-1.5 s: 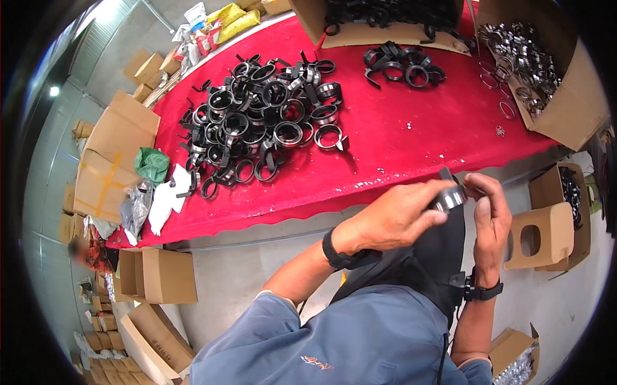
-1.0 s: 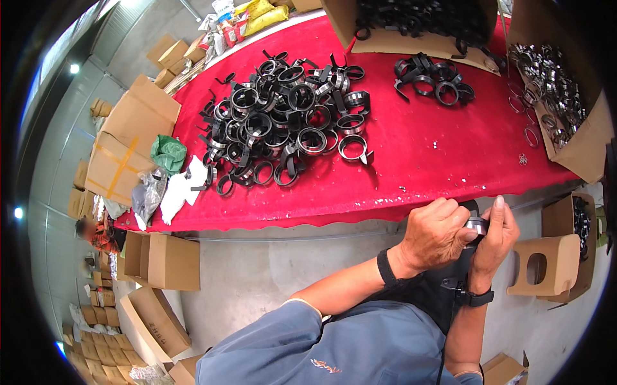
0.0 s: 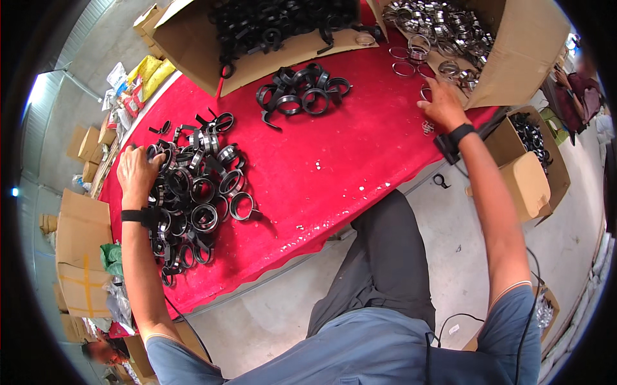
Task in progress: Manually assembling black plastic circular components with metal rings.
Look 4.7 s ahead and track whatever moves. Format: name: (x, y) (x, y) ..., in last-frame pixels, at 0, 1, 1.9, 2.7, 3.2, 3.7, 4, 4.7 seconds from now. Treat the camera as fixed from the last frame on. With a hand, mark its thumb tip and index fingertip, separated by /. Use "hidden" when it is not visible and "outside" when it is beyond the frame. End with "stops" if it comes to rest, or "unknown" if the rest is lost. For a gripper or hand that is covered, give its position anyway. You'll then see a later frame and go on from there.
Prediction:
black plastic collar with handle: (315, 101) (315, 101) (318, 101) (317, 169) (332, 181) (337, 176) (332, 188) (334, 263)
shiny metal ring: (428, 94) (395, 116) (386, 144) (372, 169) (377, 149) (380, 148) (402, 218) (386, 290)
shiny metal ring: hidden (388, 119) (361, 109) stops
left hand: (160, 151)/(146, 150) (400, 134)/(389, 91) (326, 102)/(320, 88) (319, 168)/(305, 159) (334, 200)/(325, 176) (330, 190)/(337, 154) (337, 212)/(328, 168) (317, 279)/(327, 215)
right hand: (422, 101)/(427, 79) (398, 108)/(390, 99) (396, 125)/(385, 127) (376, 176)/(368, 147) (386, 139)/(391, 129) (381, 159)/(373, 128) (435, 209)/(397, 156) (432, 286)/(400, 232)

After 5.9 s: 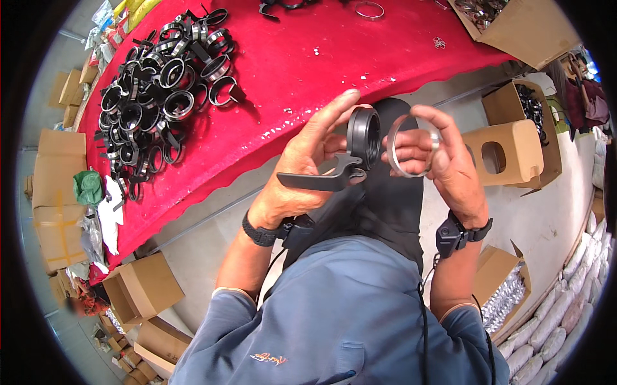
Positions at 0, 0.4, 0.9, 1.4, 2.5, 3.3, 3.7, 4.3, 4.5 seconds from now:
black plastic collar with handle: (363, 138) (370, 147) (373, 149) (373, 145) (376, 157) (388, 171) (372, 152) stops
shiny metal ring: (413, 145) (388, 150) (390, 148) (387, 148) (380, 164) (389, 176) (373, 154) (377, 154) (378, 154)
left hand: (366, 183)/(357, 98) (357, 172)/(377, 122) (347, 171)/(382, 127) (345, 168)/(392, 122) (359, 178)/(368, 158) (385, 188)/(379, 179) (360, 146)/(369, 152) (354, 149)/(361, 159) (359, 153)/(365, 166)
right hand: (438, 169)/(415, 107) (395, 145)/(385, 119) (393, 146)/(381, 123) (393, 143)/(379, 119) (417, 127)/(394, 144) (435, 127)/(402, 152) (359, 178)/(381, 119) (360, 179)/(383, 120) (357, 185)/(382, 122)

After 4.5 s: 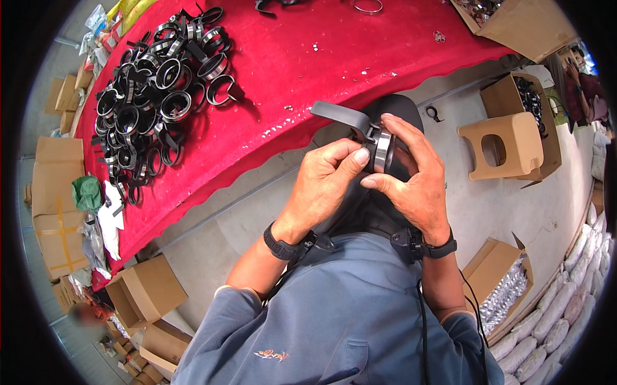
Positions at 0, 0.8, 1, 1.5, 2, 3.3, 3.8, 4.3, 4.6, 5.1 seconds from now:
black plastic collar with handle: (377, 150) (390, 169) (390, 155) (394, 160) (408, 138) hidden hidden hidden hidden hidden
shiny metal ring: (384, 152) (390, 170) (391, 151) (395, 155) (409, 135) hidden hidden hidden hidden hidden
shiny metal ring: (367, 6) (367, 6) (367, 6) (367, 6) (367, 6) (375, 42) (372, 50) (418, 68) (434, 94) (401, 102)
black plastic collar with handle: outside outside outside outside outside outside (303, 53) (298, 55) (320, 43) (378, 94)
left hand: (365, 152)/(371, 164) (371, 158)/(372, 170) (376, 136)/(375, 151) (379, 127)/(368, 152) (398, 128)/(386, 132) (286, 1)/outside (300, 70)/(288, 50) (292, 71)/(293, 40) (310, 69)/(304, 32) (370, 124)/(361, 58)
right hand: (363, 184)/(387, 120) (429, 122)/(400, 133) (434, 114)/(407, 141) (429, 112)/(407, 140) (441, 101)/(411, 130) (377, 55)/(372, 23) (366, 59)/(376, 39) (450, 85)/(406, 34) (473, 98)/(413, 54) (385, 141)/(410, 66)

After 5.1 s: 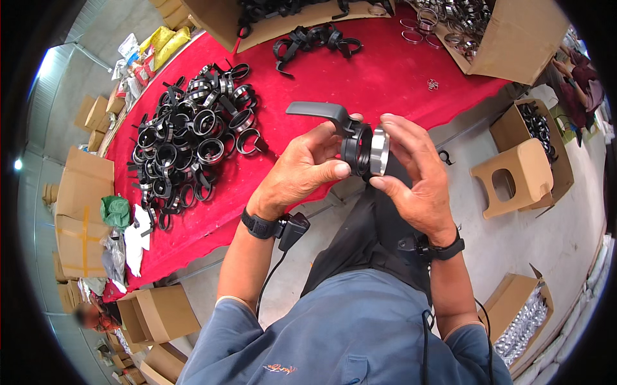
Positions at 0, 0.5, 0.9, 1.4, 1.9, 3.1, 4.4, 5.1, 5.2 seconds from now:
shiny metal ring: (380, 152) (364, 154) (365, 151) (365, 136) (384, 159) hidden hidden hidden hidden
black plastic collar with handle: (358, 148) (357, 152) (363, 151) (367, 141) (383, 163) hidden hidden hidden hidden
black plastic collar with handle: hidden hidden hidden hidden hidden hidden (329, 114) (336, 114) (345, 114)
left hand: (353, 171)/(356, 118) (357, 177)/(358, 121) (361, 177)/(356, 118) (367, 158)/(362, 136) (344, 133)/(356, 150) (186, 101)/(173, 101) (316, 138)/(314, 136) (339, 129)/(329, 101) (343, 129)/(338, 99)
right hand: (373, 184)/(389, 122) (366, 188)/(372, 132) (369, 185)/(374, 131) (387, 156)/(397, 117) (432, 121)/(402, 144) (398, 107)/(392, 124) (381, 116)/(371, 87) (386, 117)/(380, 87) (383, 116)/(382, 83)

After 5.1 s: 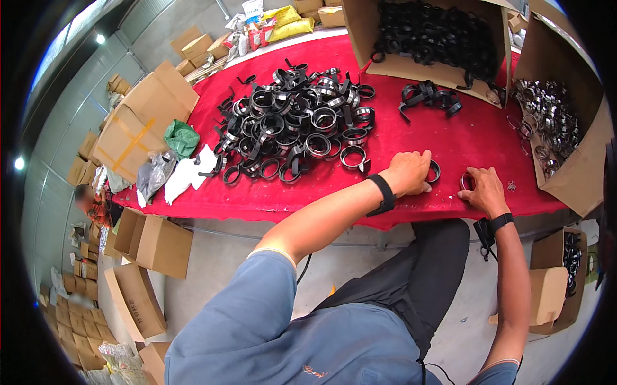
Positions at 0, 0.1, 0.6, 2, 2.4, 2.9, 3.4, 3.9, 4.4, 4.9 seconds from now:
black plastic collar with handle: (429, 171) (436, 175) (443, 192) (440, 233) (440, 243) (434, 245) (456, 239) (447, 250) (456, 257) (448, 236)
shiny metal ring: (468, 183) (471, 182) (479, 225) (460, 251) (455, 247) (447, 248) (461, 245) (447, 252) (454, 260) (447, 234)
left hand: (426, 185)/(428, 157) (429, 186)/(436, 159) (441, 201)/(445, 167) (431, 253)/(447, 206) (423, 256)/(454, 226) (416, 257)/(451, 231) (440, 261)/(465, 222) (447, 270)/(446, 242) (457, 247)/(444, 248) (447, 233)/(440, 238)
right hand: (465, 194)/(471, 166) (465, 192)/(476, 164) (505, 240)/(485, 194) (466, 262)/(471, 228) (447, 257)/(458, 229) (443, 257)/(453, 228) (464, 245)/(463, 234) (484, 233)/(465, 243) (485, 235)/(462, 247) (451, 244)/(465, 223)

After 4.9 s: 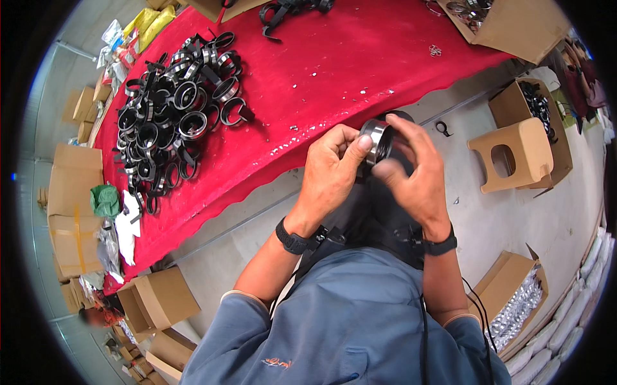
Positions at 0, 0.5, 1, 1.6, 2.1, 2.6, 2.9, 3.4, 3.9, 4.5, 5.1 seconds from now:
black plastic collar with handle: (377, 142) (377, 148) (382, 151) (359, 135) (375, 147) (373, 147) (372, 145) (372, 145) (383, 158) (389, 173) (371, 141)
shiny metal ring: (374, 141) (379, 150) (389, 154) (396, 145) (386, 150) (389, 150) (387, 148) (384, 147) (384, 152) (389, 169) (372, 137)
left hand: (372, 140)/(370, 148) (364, 142)/(368, 153) (380, 151)/(374, 160) (346, 143)/(349, 146) (366, 171)/(363, 158) (362, 171)/(357, 160) (363, 170)/(360, 159) (366, 172)/(366, 159) (365, 134)/(365, 145) (377, 147)/(364, 165) (364, 140)/(355, 125)
right hand: (383, 152)/(392, 116) (376, 172)/(391, 126) (371, 179)/(383, 126) (386, 173)/(398, 108) (372, 180)/(388, 115) (374, 180)/(388, 116) (373, 179)/(389, 113) (377, 177)/(386, 113) (416, 116)/(398, 137) (429, 125)/(402, 155) (427, 98)/(391, 122)

